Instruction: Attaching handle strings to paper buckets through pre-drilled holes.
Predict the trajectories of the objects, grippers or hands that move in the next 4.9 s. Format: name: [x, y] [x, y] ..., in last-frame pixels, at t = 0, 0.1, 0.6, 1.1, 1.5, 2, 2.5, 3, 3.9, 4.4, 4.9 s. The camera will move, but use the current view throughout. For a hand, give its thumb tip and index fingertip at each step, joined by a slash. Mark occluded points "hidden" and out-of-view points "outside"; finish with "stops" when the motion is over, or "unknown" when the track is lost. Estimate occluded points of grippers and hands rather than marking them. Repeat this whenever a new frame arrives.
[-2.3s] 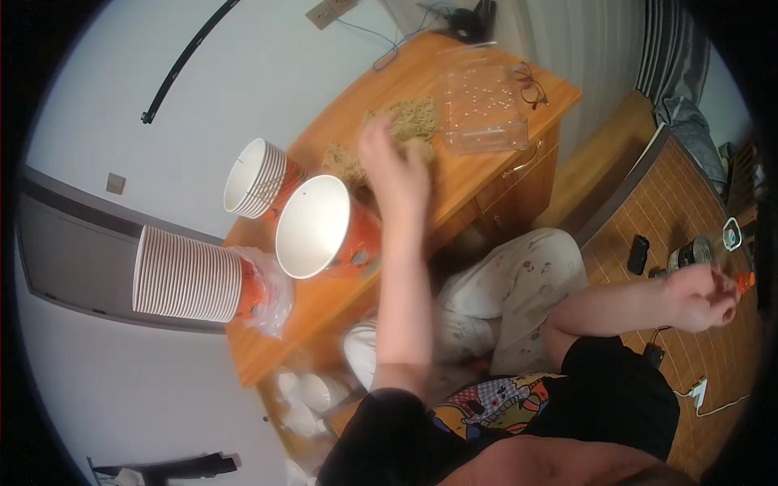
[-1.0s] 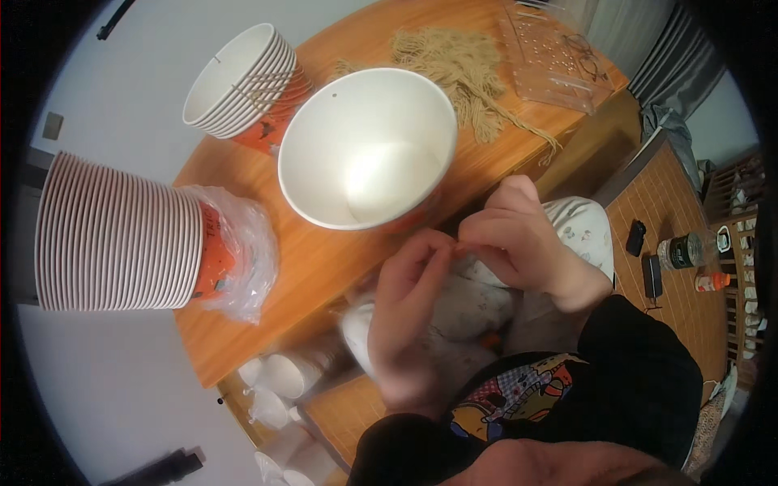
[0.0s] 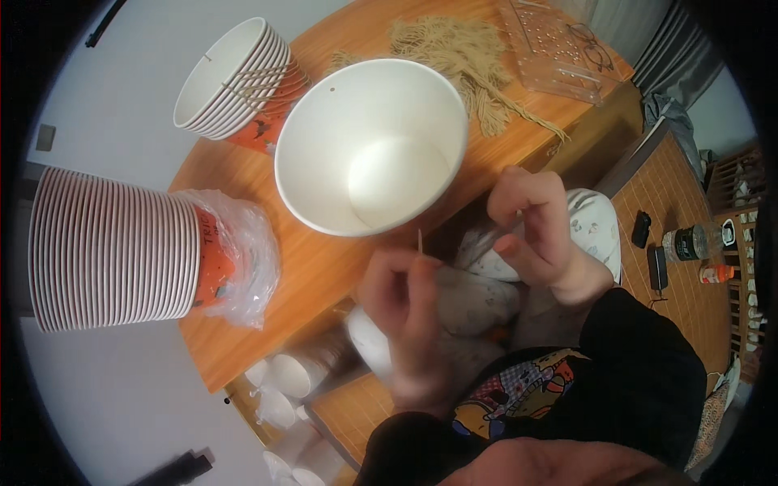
jute handle string: [421, 244] [420, 246] [413, 224] [414, 221] [415, 210] [411, 215] [399, 218] [414, 226] [420, 232] [422, 215] [403, 222]
left hand: [426, 258]/[431, 266] [422, 255]/[428, 265] [409, 230]/[422, 242] [417, 215]/[418, 226] [407, 220]/[412, 225] [400, 248]/[410, 240] [374, 238]/[384, 234] [418, 248]/[418, 241] [433, 252]/[409, 220] [431, 241]/[431, 227] [408, 241]/[388, 231]
right hand: [477, 243]/[499, 209] [476, 248]/[496, 213] [471, 243]/[482, 218] [423, 228]/[394, 202] [433, 223]/[404, 196] [459, 279]/[449, 266] [421, 273]/[425, 260] [463, 299]/[476, 284] [454, 258]/[450, 253] [449, 247]/[447, 237] [422, 245]/[408, 238]

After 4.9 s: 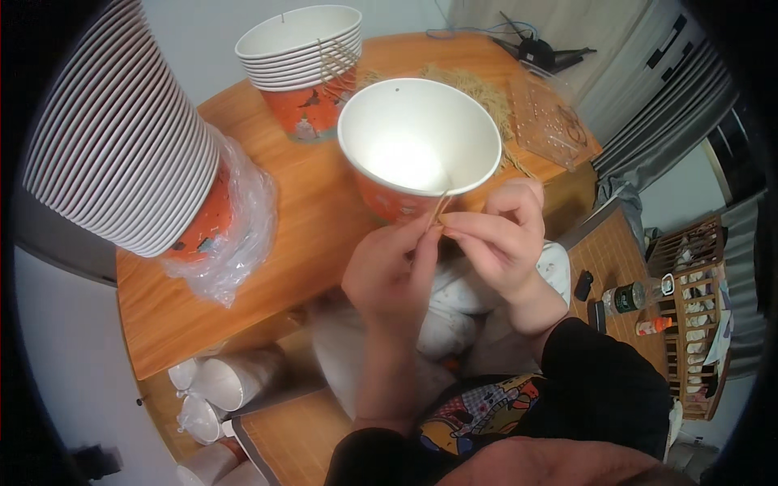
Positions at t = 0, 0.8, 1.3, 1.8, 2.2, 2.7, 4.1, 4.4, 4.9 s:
left hand: [433, 231]/[423, 215] [424, 235]/[417, 223] [428, 235]/[423, 223] [430, 233]/[426, 225] [424, 234]/[422, 225] [424, 237]/[420, 227] [418, 242]/[418, 223] [422, 242]/[421, 230] [424, 248]/[420, 233]
right hand: [449, 233]/[450, 219] [434, 234]/[448, 211] [439, 229]/[449, 201] [442, 224]/[454, 200] [440, 228]/[458, 206] [456, 225]/[506, 194] [440, 236]/[465, 241] [441, 234]/[455, 228] [443, 240]/[467, 239]

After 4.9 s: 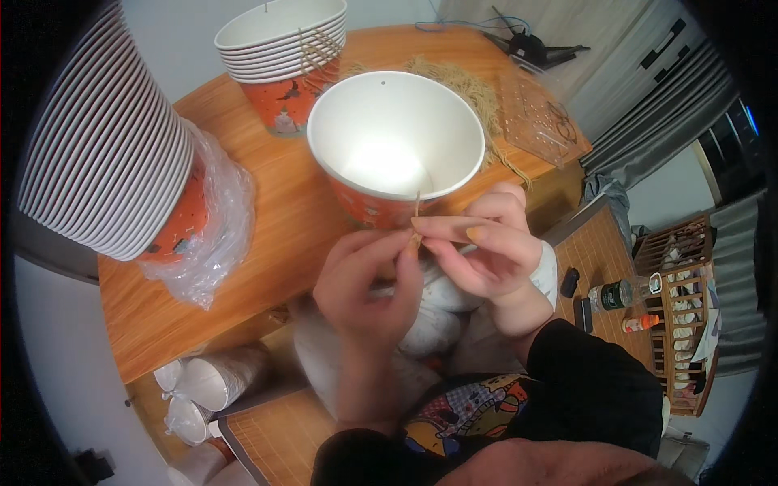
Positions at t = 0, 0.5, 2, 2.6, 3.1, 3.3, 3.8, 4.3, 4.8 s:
left hand: [407, 248]/[403, 233] [409, 245]/[408, 229] [416, 227]/[414, 218] [418, 225]/[413, 218] [414, 235]/[412, 223] [410, 227]/[405, 218] [416, 233]/[413, 222] [438, 255]/[429, 235] [432, 249]/[430, 238]
right hand: [427, 241]/[453, 241] [428, 235]/[460, 238] [436, 220]/[449, 214] [436, 224]/[456, 219] [431, 224]/[448, 220] [430, 225]/[447, 222] [434, 227]/[454, 224] [444, 252]/[469, 243] [454, 255]/[483, 248]

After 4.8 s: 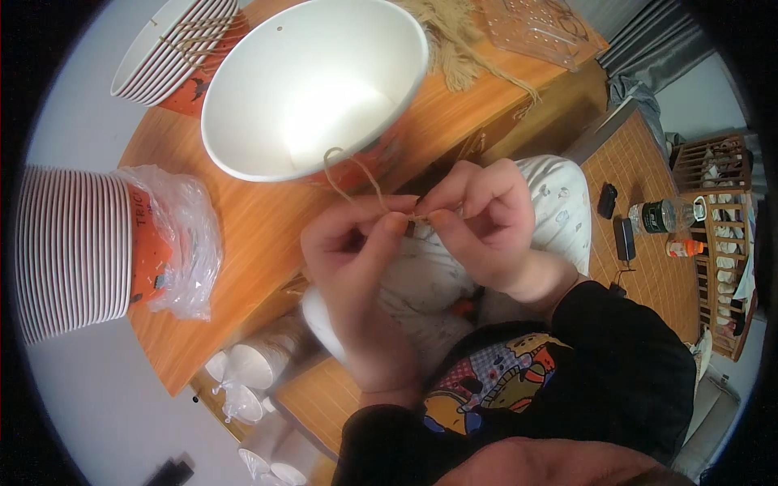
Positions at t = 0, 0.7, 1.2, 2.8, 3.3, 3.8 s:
jute handle string: [371, 186] [371, 183] [375, 188] [390, 191] stops
left hand: [398, 217]/[395, 202] [394, 215]/[389, 202] [397, 220]/[387, 210] [403, 229]/[409, 221] stops
right hand: [432, 217]/[467, 203] [429, 222]/[471, 227] [433, 221]/[475, 224] [433, 218]/[465, 215] [435, 216]/[466, 214] [440, 221]/[475, 226]

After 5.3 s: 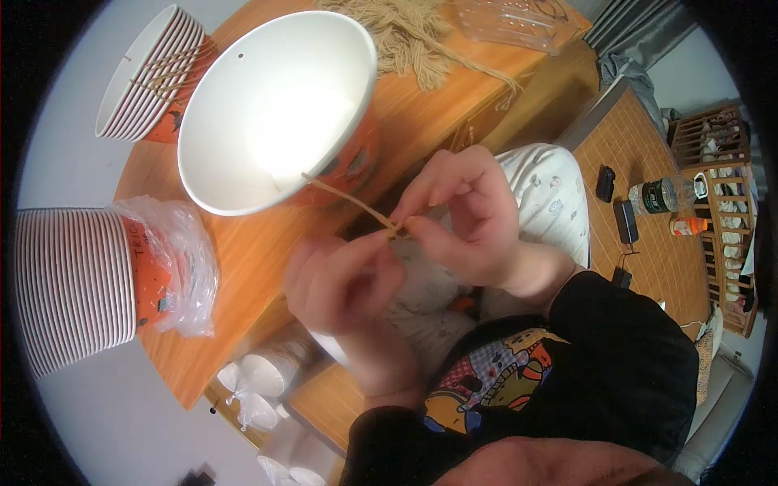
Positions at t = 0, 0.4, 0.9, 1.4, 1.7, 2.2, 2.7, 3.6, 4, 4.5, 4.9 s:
jute handle string: [361, 205] [364, 207] [367, 207] [350, 202] [354, 201] [344, 195] [344, 187] [346, 197] [330, 205] [329, 205] [336, 204]
left hand: [378, 242]/[376, 234] [382, 244]/[378, 234] [377, 239]/[368, 235] [352, 223]/[349, 217] [341, 214]/[337, 208] [353, 205]/[340, 200] [347, 207]/[338, 200] [350, 243]/[326, 226] [347, 231]/[346, 221] [330, 230]/[336, 225] [332, 222]/[338, 218]
right hand: [410, 227]/[437, 195] [412, 220]/[437, 179] [412, 234]/[425, 211] [398, 234]/[400, 195] [390, 244]/[375, 213] [384, 246]/[383, 233] [389, 215]/[384, 202] [395, 234]/[394, 228] [394, 241]/[395, 217] [390, 236]/[401, 203] [390, 231]/[397, 217]

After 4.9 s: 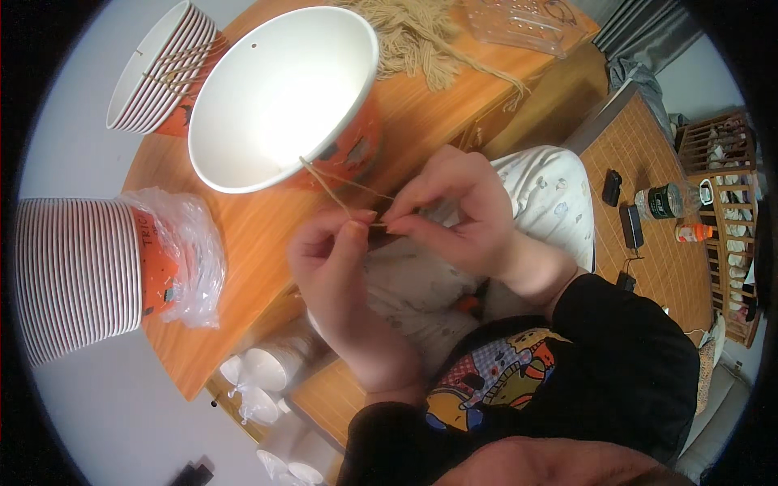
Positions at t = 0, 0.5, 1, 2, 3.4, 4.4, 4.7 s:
jute handle string: [343, 200] [347, 194] [343, 194] [332, 179] [348, 193] [298, 201] [315, 192]
single orange paper bucket: [287, 102] [287, 102] [287, 102] [287, 102] [287, 102] [249, 144] [236, 157]
left hand: [339, 219]/[344, 214] [363, 214]/[360, 208] [378, 219]/[370, 211] [321, 221]/[317, 216] [369, 234]/[355, 217] [313, 232]/[294, 241] [325, 228]/[304, 235]
right hand: [396, 229]/[403, 215] [407, 211]/[416, 193] [412, 203]/[417, 183] [374, 225]/[374, 200] [386, 229]/[400, 202] [323, 234]/[289, 236] [324, 235]/[301, 225]

